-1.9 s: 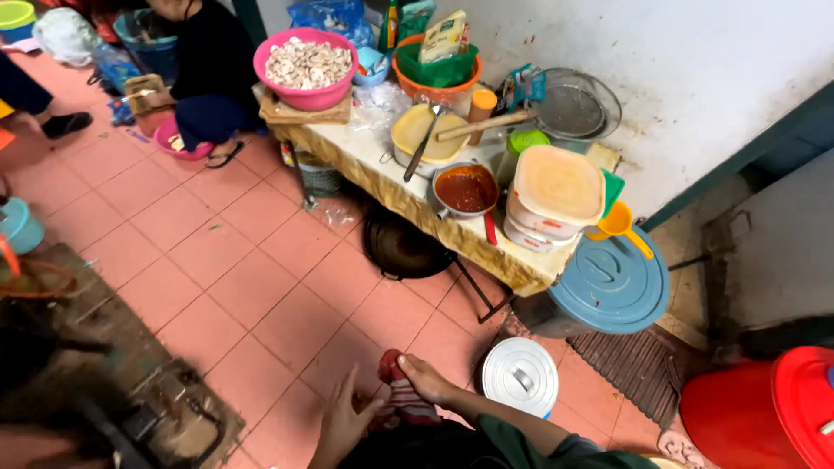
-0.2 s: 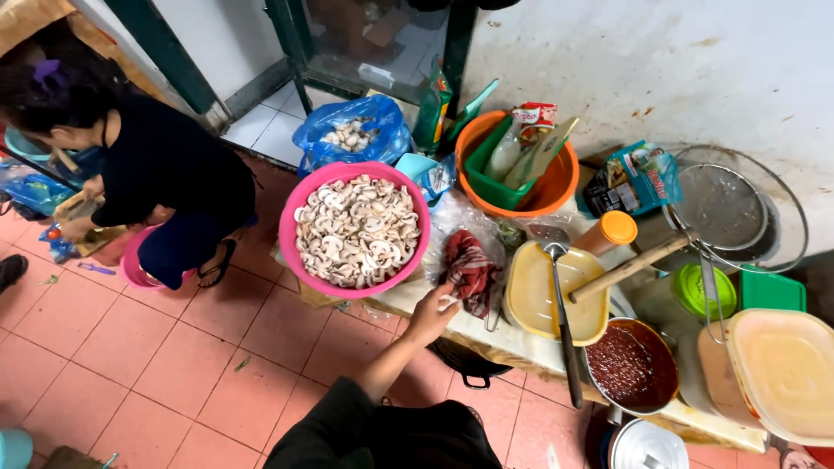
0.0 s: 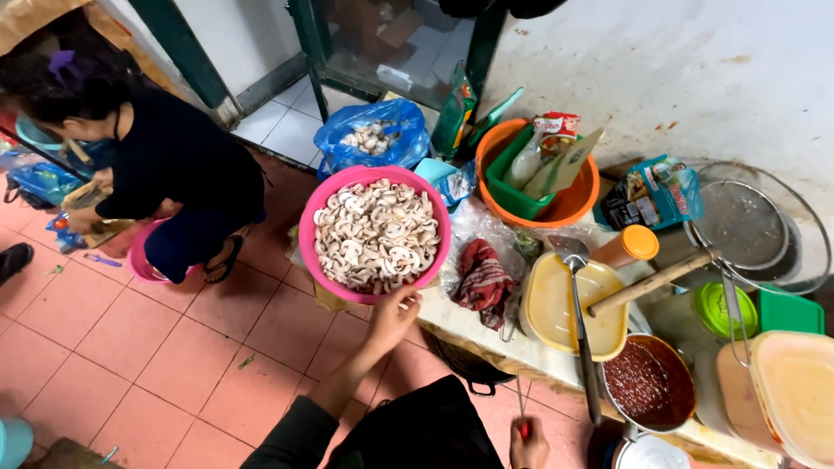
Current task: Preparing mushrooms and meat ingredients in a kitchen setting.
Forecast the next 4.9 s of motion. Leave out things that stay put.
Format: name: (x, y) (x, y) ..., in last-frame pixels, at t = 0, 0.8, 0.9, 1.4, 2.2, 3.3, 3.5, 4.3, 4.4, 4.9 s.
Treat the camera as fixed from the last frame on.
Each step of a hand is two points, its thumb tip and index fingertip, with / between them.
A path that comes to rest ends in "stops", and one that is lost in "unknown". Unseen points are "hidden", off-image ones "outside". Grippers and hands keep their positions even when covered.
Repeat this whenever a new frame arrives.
red-handled knife: (521, 412) (383, 188) (382, 186) (384, 186) (351, 187) (292, 204) (263, 196) (282, 199) (292, 203) (287, 189)
white mushroom: hidden hidden hidden hidden (341, 147) (334, 241) (342, 243) (344, 242) (341, 238) (339, 234)
left hand: (420, 306)/(420, 289) (317, 177)/(312, 171) (321, 161)/(319, 156) (339, 168)/(338, 167) (344, 156)/(345, 136) (340, 250)/(340, 230) (347, 255)/(346, 235) (346, 250)/(347, 231) (342, 247)/(341, 229) (344, 247)/(343, 220)
right hand: (505, 408)/(509, 400) (391, 238)/(388, 237) (393, 241)/(388, 238) (394, 250)/(391, 248) (380, 248)/(376, 253) (337, 250)/(348, 223) (329, 251)/(328, 226) (342, 247)/(343, 232) (345, 250)/(355, 234) (343, 242)/(348, 229)

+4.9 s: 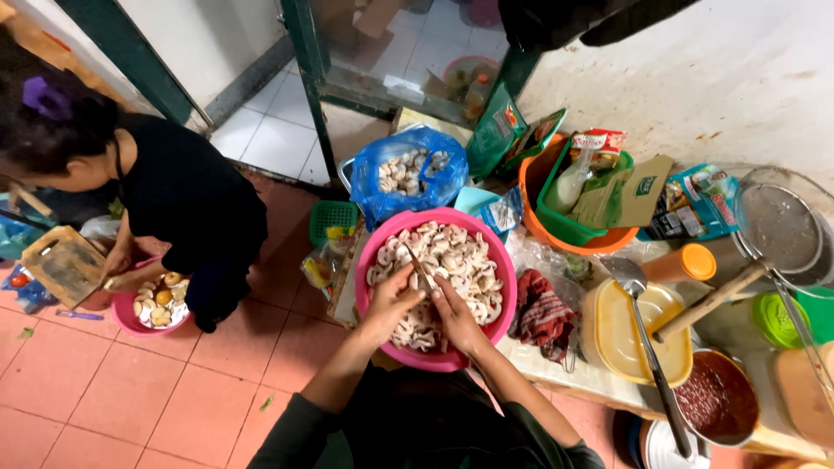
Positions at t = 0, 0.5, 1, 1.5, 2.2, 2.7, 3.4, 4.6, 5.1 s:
red-handled knife: (422, 275) (442, 273) (445, 264) (423, 258) (434, 272) (426, 272) (428, 281) (449, 275) (462, 268)
white mushroom: hidden hidden hidden (403, 253) (414, 277) (416, 280) (417, 280) hidden hidden
left hand: (426, 295)/(415, 263) (379, 179)/(380, 175) (384, 174)/(384, 163) (410, 260)/(402, 239) (418, 287)/(412, 265) (423, 290)/(414, 267) (424, 291)/(418, 269) (405, 235)/(407, 214) (366, 166)/(367, 170)
right hand: (433, 295)/(428, 275) (454, 290)/(447, 268) (458, 281)/(449, 269) (436, 278)/(429, 252) (441, 295)/(439, 274) (437, 295)/(428, 275) (439, 300)/(429, 278) (457, 293)/(453, 272) (474, 288)/(467, 274)

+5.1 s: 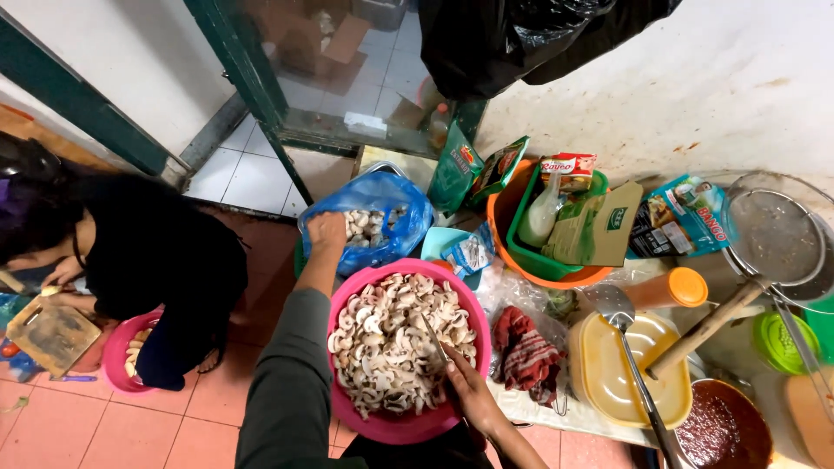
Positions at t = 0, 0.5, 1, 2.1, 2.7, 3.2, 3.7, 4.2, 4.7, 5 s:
red-handled knife: (435, 343) (436, 327) (406, 371) (400, 380) (389, 369) (404, 369) (490, 357) (534, 456) outside outside
pink bowl of sliced mushrooms: (407, 349) (407, 349) (407, 349) (407, 349) (407, 349) (407, 349) (402, 354) (429, 399) outside outside
white mushroom: hidden (363, 252) (391, 355) (389, 372) (388, 369) (397, 381) hidden hidden hidden hidden
left hand: (334, 224)/(336, 228) (359, 259)/(360, 248) (397, 370)/(393, 345) (396, 386)/(391, 364) (395, 375)/(393, 358) (399, 401)/(398, 368) (332, 351)/(326, 334) (370, 365)/(362, 361) (527, 457)/(521, 458) outside
right hand: (449, 368)/(443, 347) (447, 353)/(438, 328) (412, 398)/(406, 359) (413, 404)/(404, 374) (404, 397)/(394, 372) (404, 403)/(417, 364) (479, 373)/(502, 353) (522, 468)/(533, 465) outside outside

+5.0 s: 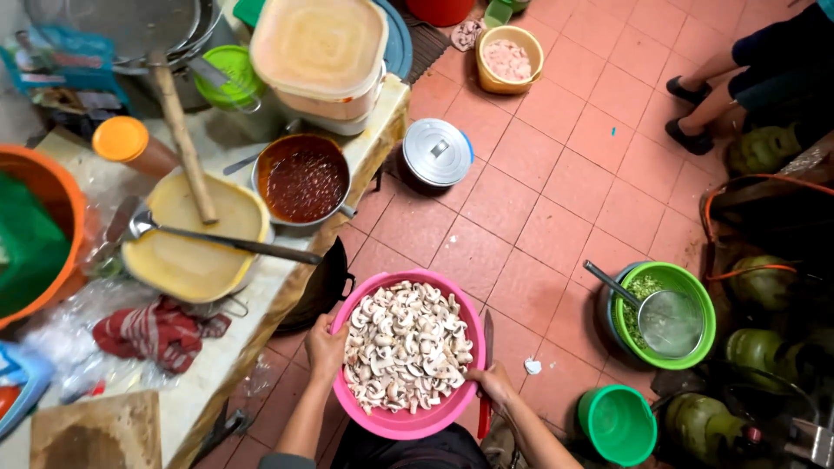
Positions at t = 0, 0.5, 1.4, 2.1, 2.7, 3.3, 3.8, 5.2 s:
red-handled knife: (487, 354) (505, 349) (481, 309) (359, 393) (199, 359) (161, 260) hidden (181, 286)
pink bowl of sliced mushrooms: (408, 354) (443, 327) (385, 310) stops
orange plastic basin: (26, 234) (26, 234) (26, 234) (26, 234) (26, 234) (26, 234) (37, 301) outside
green basket of seasoning packets: (23, 248) (23, 248) (23, 248) (23, 248) (23, 248) (83, 282) (53, 196) (127, 282)
left hand: (345, 324)/(338, 326) (381, 357)/(368, 349) (414, 378)/(403, 362) (312, 452)/(301, 440) outside (148, 329)/(148, 331) (117, 331)/(121, 335) outside
right hand: (466, 374)/(468, 372) (487, 359)/(483, 355) (475, 316)/(476, 321) (380, 397)/(372, 392) (178, 382)/(173, 364) (116, 258)/(120, 247) (95, 223)/(99, 217) (157, 269)/(165, 266)

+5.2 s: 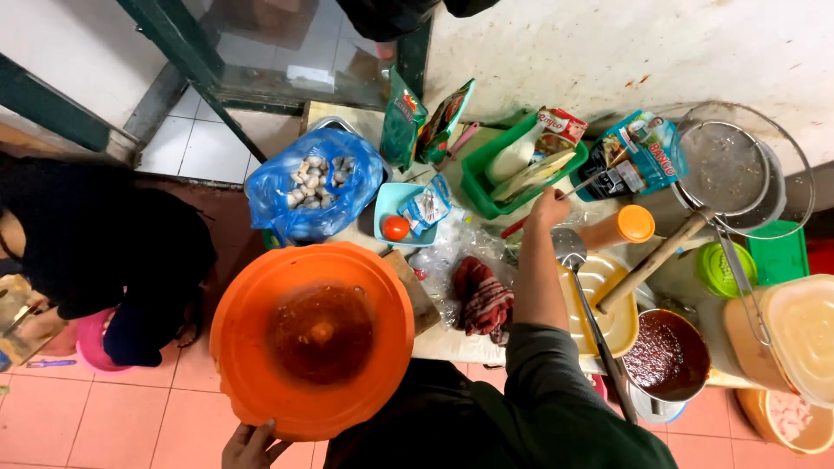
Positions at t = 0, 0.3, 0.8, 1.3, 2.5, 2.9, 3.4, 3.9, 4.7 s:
red-handled knife: (541, 211) (507, 203) (449, 188) (481, 225) (471, 247) (394, 272) (377, 316) (388, 310) (377, 299)
orange plastic basin: (313, 339) (300, 348) (314, 354) (381, 302) stops
white mushroom: hidden hidden hidden hidden hidden (311, 227) (379, 304) (381, 305) (383, 298)
left hand: (267, 423)/(269, 412) (261, 429)/(264, 418) (275, 423)/(282, 416) (341, 345)/(323, 341) (332, 193)/(338, 178) (324, 236)/(314, 216) (385, 317)/(380, 300) (381, 313)/(381, 291) (385, 306)/(382, 292)
right hand: (553, 185)/(554, 188) (487, 206)/(489, 198) (452, 216)/(456, 210) (473, 246)/(481, 243) (462, 260)/(462, 250) (403, 285)/(399, 262) (384, 336)/(380, 306) (397, 330)/(398, 306) (386, 312)/(378, 293)

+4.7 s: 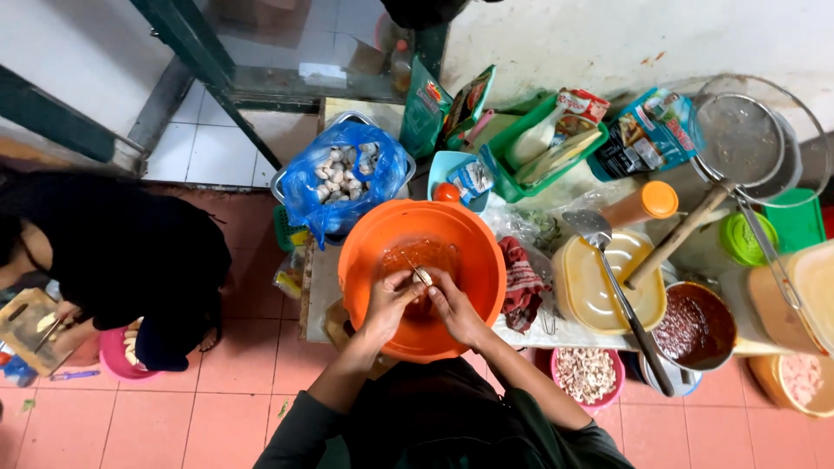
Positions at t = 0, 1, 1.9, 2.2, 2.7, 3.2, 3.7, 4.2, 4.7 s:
red-handled knife: (420, 275) (446, 264) (407, 277) (406, 277) (415, 259) (409, 276) (407, 271) (415, 266) (438, 262)
white mushroom: hidden (337, 171) (405, 274) (407, 274) (403, 270) (408, 279) (403, 273) (414, 279) hidden
left hand: (424, 284)/(419, 271) (334, 182)/(332, 169) (414, 284)/(406, 266) (411, 281)/(406, 267) (411, 282)/(405, 264) (415, 285)/(409, 269) (406, 279)/(398, 258) (422, 290)/(409, 264) (352, 171)/(353, 154)
right hand: (430, 287)/(420, 270) (456, 271)/(445, 264) (425, 290)/(408, 267) (417, 287)/(405, 271) (433, 274)/(423, 259) (420, 287)/(408, 273) (430, 286)/(417, 264) (431, 280)/(418, 268) (449, 273)/(442, 261)

